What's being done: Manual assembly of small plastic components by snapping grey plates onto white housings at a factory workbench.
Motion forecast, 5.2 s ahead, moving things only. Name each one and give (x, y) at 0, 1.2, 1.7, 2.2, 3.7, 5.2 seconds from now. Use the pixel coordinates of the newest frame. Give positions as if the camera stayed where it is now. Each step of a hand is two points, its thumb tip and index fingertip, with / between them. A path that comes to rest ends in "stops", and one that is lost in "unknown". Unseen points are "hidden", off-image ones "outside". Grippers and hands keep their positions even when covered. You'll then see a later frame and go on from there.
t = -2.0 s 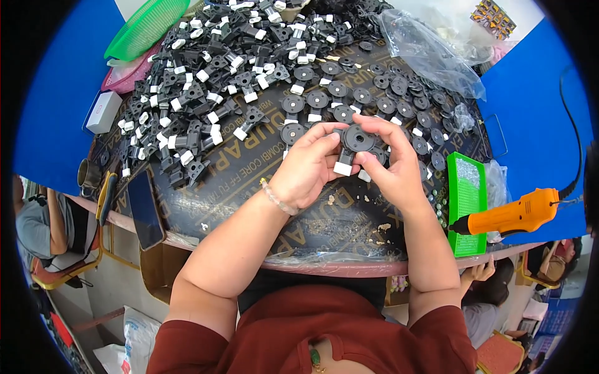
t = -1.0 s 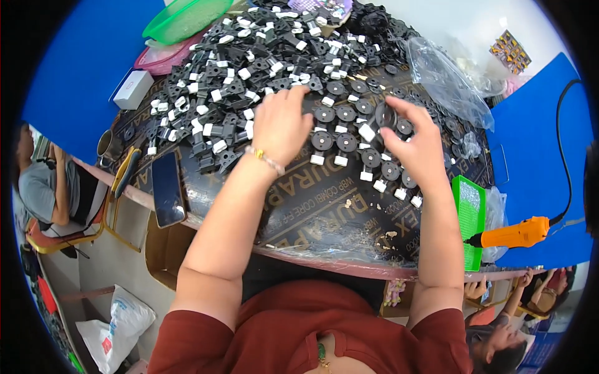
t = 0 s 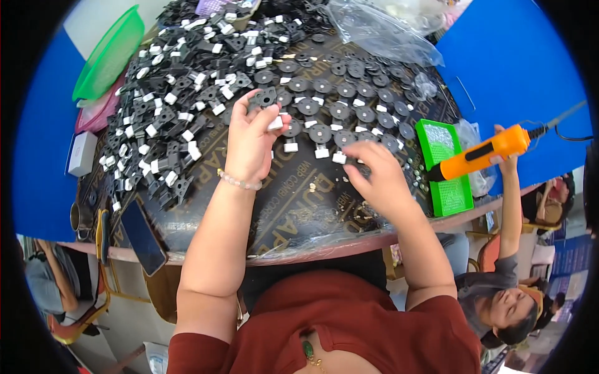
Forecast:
black housing with white tip: (267, 104) (291, 121) (306, 137) (300, 141) (300, 124) (238, 160)
round grey plate: hidden hidden hidden hidden (298, 110) (235, 147)
left hand: (274, 107)/(260, 92) (285, 124)/(282, 104) (310, 138)/(304, 119) (304, 129)/(300, 120) (282, 115)/(286, 104) (188, 192)/(181, 179)
right hand: (350, 169)/(348, 153) (402, 157)/(403, 149) (320, 124)/(316, 118) (383, 69)/(378, 62) (285, 121)/(304, 99) (265, 159)/(261, 130)

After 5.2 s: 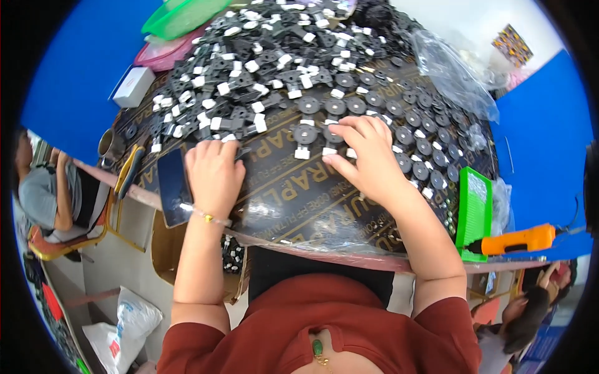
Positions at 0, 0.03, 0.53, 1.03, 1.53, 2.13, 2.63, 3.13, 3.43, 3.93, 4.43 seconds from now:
black housing with white tip: hidden hidden (320, 105) (327, 114) (357, 137) (373, 153) (362, 152) (359, 149) (361, 147) (373, 149) (375, 149)
round grey plate: hidden hidden hidden hidden hidden hidden hidden hidden hidden (409, 127) (385, 138)
left hand: (242, 160)/(240, 145) (239, 159)/(236, 146) (280, 96)/(297, 92) (298, 85)/(331, 102) (353, 128)/(358, 118) (372, 141)/(380, 136) (367, 144)/(372, 137) (363, 141)/(369, 134) (366, 139)/(372, 132) (365, 134)/(378, 131) (367, 136)/(377, 132)
right hand: (332, 156)/(337, 128) (342, 161)/(347, 133) (447, 209)/(449, 198) (434, 229)/(436, 226) (431, 150)/(432, 150) (385, 148)/(387, 147) (453, 127)/(456, 121) (465, 141)/(466, 140) (473, 137)/(474, 137) (419, 126)/(415, 130) (398, 147)/(396, 140)

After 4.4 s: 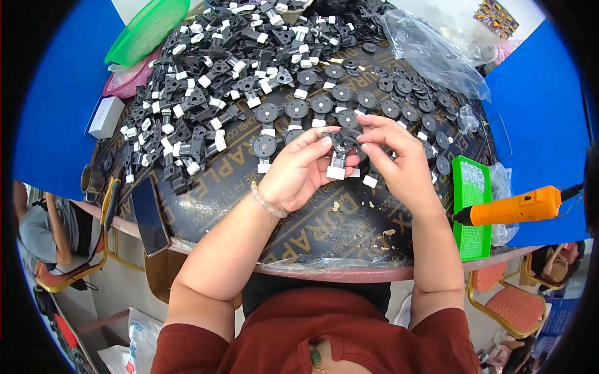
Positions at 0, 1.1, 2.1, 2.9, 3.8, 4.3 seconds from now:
black housing with white tip: (340, 153) (343, 164) (273, 186) hidden hidden hidden
round grey plate: (351, 138) (347, 147) (269, 174) hidden hidden (274, 171)
black housing with white tip: (178, 180) (178, 180) hidden (315, 136) (343, 155) (344, 157)
left hand: (329, 139)/(342, 131) (327, 143)/(339, 125) (193, 187)/(180, 171) (308, 104)/(314, 99) (339, 153)/(344, 132) (341, 155)/(346, 134)
right hand: (367, 147)/(364, 139) (354, 162)/(352, 125) (285, 187)/(276, 164) (438, 204)/(439, 200) (438, 216)/(441, 214) (434, 208)/(438, 205)

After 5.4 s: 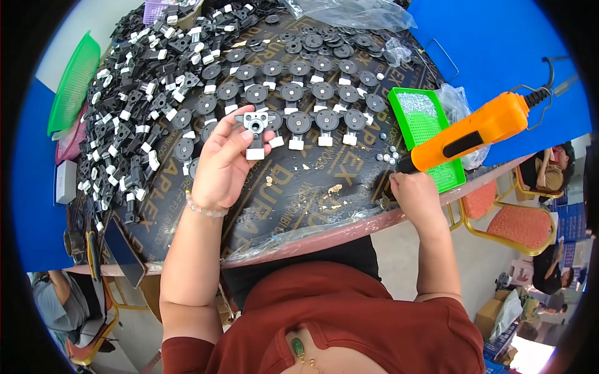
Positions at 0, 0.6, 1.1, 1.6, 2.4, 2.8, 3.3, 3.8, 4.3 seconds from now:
black housing with white tip: (256, 133) (284, 150) (268, 151) (265, 148) (265, 136) (269, 139) (276, 151) (261, 153) (172, 152)
round grey plate: hidden hidden hidden hidden (292, 102) (275, 122) (275, 133) (257, 132) (167, 133)
left hand: (249, 131)/(253, 108) (279, 145)/(284, 124) (270, 139)/(276, 129) (264, 136)/(271, 125) (254, 128)/(265, 116) (255, 129)/(265, 113) (258, 133)/(269, 117) (240, 134)/(254, 114) (158, 172)/(146, 158)
right hand: (393, 180)/(396, 181) (307, 153)/(304, 144) (410, 55)/(409, 51) (383, 54)/(379, 41) (302, 93)/(291, 89) (283, 137)/(282, 108) (274, 152)/(272, 116) (264, 154)/(255, 114) (171, 148)/(163, 119)

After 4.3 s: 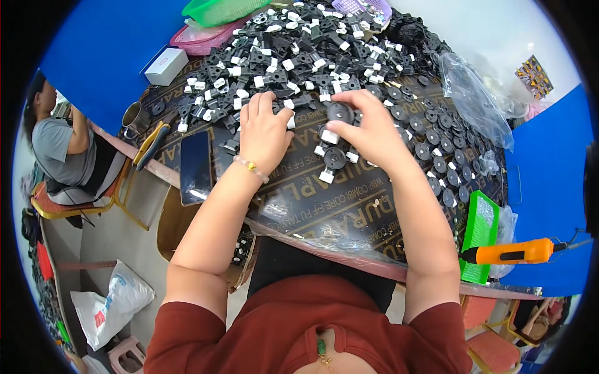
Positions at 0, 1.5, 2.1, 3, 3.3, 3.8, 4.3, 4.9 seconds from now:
black housing with white tip: (332, 131) (299, 138) stops
round grey plate: (339, 114) (300, 125) stops
black housing with white tip: hidden (394, 158) (398, 171) (400, 189) (399, 186) (398, 177) (399, 160) (401, 188)
round grey plate: hidden hidden hidden hidden hidden (470, 142) (414, 165) (411, 176)
left hand: (287, 132)/(287, 113) (393, 166)/(399, 142) (396, 180)/(402, 156) (404, 181)/(405, 175) (405, 178)/(406, 173) (401, 170)/(403, 165) (390, 146)/(399, 142) (398, 167)/(407, 165)
right hand: (332, 127)/(338, 100) (452, 225)/(453, 224) (450, 231)/(453, 227) (464, 171)/(466, 166) (485, 159)/(488, 160) (469, 144)/(468, 141) (416, 181)/(420, 171) (411, 191)/(425, 154)

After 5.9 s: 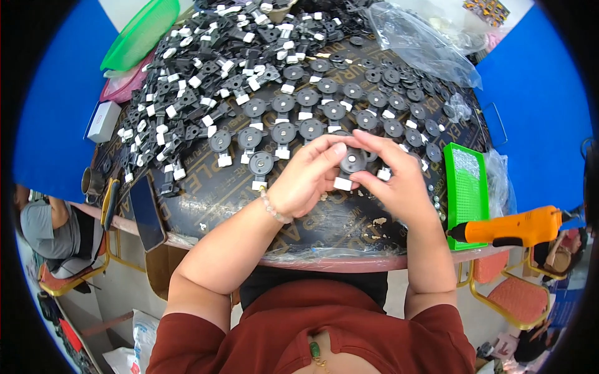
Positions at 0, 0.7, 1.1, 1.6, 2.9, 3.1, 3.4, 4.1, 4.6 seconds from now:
black housing with white tip: (345, 175) (215, 204) (228, 185) stops
round grey plate: (352, 160) (216, 190) (223, 171) stops
black housing with white tip: (168, 182) (168, 182) (168, 182) hidden (285, 136) (292, 133) (292, 133) (291, 138) (287, 138)
left hand: (341, 149)/(355, 144) (217, 187)/(206, 173) (229, 167)/(211, 154) (168, 193)/(159, 175) (277, 130)/(284, 109) (287, 128)/(295, 109) (288, 129)/(296, 111) (290, 135)/(295, 116) (292, 134)/(296, 118)
right hand: (355, 178)/(356, 134) (374, 156)/(378, 125) (374, 155)/(373, 126) (387, 148)/(385, 125) (332, 141)/(334, 139) (302, 120)/(306, 120) (303, 123)/(305, 126) (305, 132)/(308, 133) (304, 134)/(309, 134)

